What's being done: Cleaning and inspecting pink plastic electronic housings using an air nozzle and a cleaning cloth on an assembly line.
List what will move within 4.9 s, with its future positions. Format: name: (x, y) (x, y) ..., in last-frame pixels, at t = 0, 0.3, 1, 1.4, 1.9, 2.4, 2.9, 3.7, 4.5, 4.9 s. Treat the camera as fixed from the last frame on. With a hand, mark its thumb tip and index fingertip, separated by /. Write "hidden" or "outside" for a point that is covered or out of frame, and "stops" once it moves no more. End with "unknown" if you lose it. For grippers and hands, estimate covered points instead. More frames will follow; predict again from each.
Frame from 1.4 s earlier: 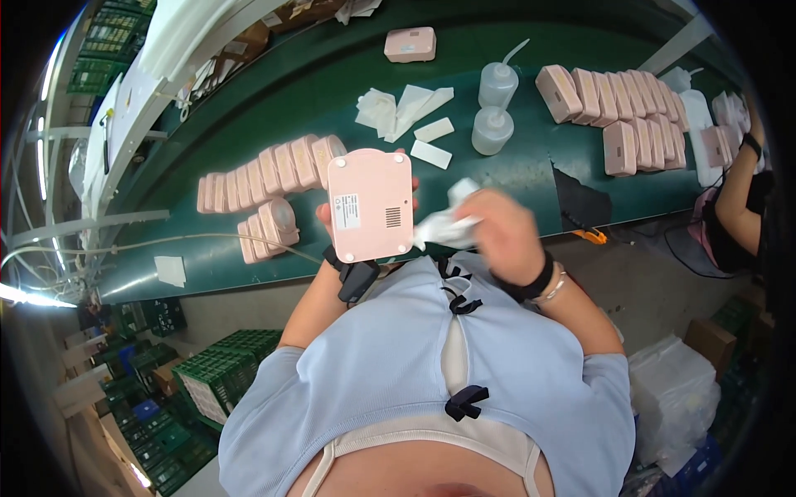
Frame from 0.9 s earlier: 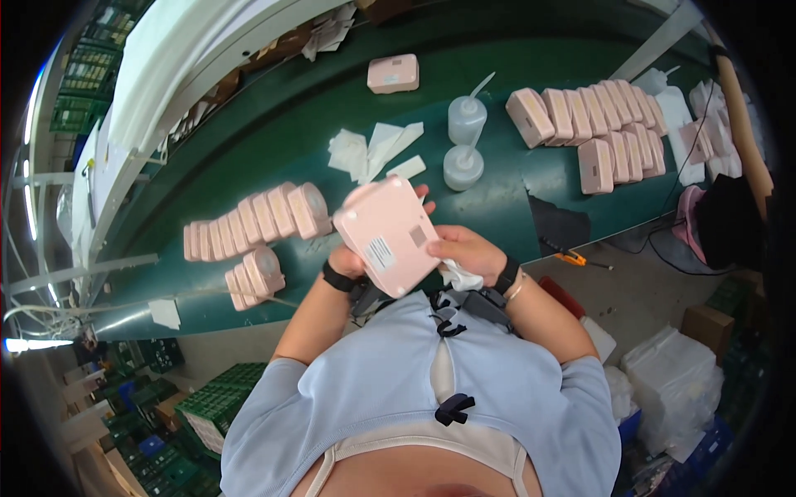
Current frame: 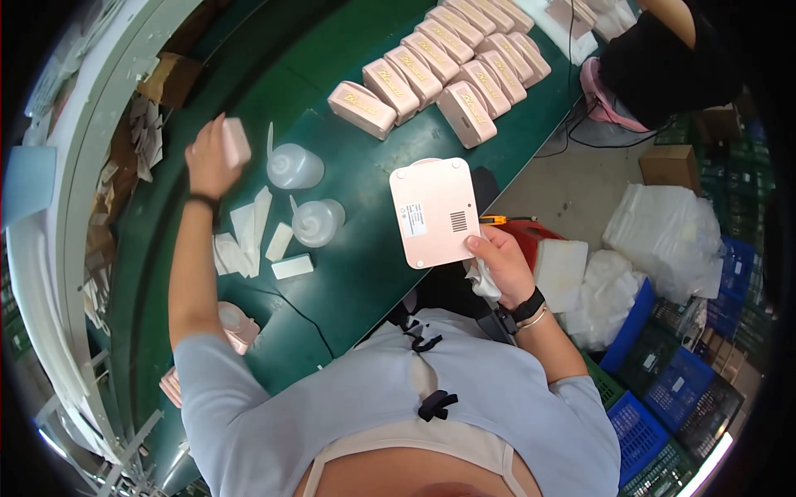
pink plastic housing: (435, 212) (431, 244) (451, 201) (441, 175) (444, 135) (437, 156) stops
pink plastic housing: (234, 142) (261, 321) (310, 396) (317, 383) (294, 422) (280, 419) (289, 428) (298, 455) (273, 433) (282, 408)
white cleaning cloth: (484, 281) (481, 294) (475, 243) (462, 207) (473, 142) (347, 353) (317, 387) (298, 420) (367, 294) (264, 444)
left hand: (234, 165)/(222, 118) (280, 313)/(237, 297) (338, 365)/(285, 368) (337, 352)/(289, 364) (337, 375)/(275, 398) (342, 406)/(251, 431) (311, 395)/(262, 399) (324, 395)/(289, 396) (245, 414)/(259, 384) (249, 397)/(260, 364)
right hand: (469, 236)/(454, 230) (470, 252)/(453, 239) (473, 199)/(437, 214) (460, 170)/(440, 173) (450, 141)/(469, 128) (301, 358)/(281, 335) (319, 392)/(276, 394) (323, 410)/(303, 436) (358, 272)/(343, 260) (300, 449)/(280, 456)

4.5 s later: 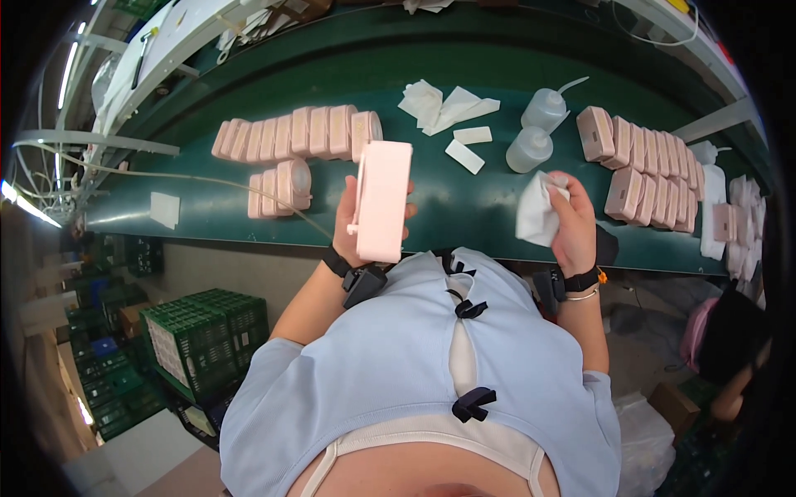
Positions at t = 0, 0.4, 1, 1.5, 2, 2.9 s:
pink plastic housing: (381, 201) (395, 201) (321, 200) (326, 201) (323, 227) (308, 280)
white cleaning cloth: (539, 209) (379, 190) (526, 242) (535, 299) hidden hidden
orange air nozzle gun: (602, 276) (602, 276) (602, 276) (602, 276) (603, 275) (359, 255)
left hand: (344, 176)/(402, 169) (357, 175)/(403, 166) (335, 173)/(360, 147) (352, 188)/(367, 161) (348, 223)/(361, 197) (308, 278)/(285, 255)
right hand: (554, 188)/(551, 173) (395, 236)/(375, 216) (535, 228)/(522, 219) (546, 277)/(547, 276) (590, 266)/(589, 264) (418, 260)/(428, 238)

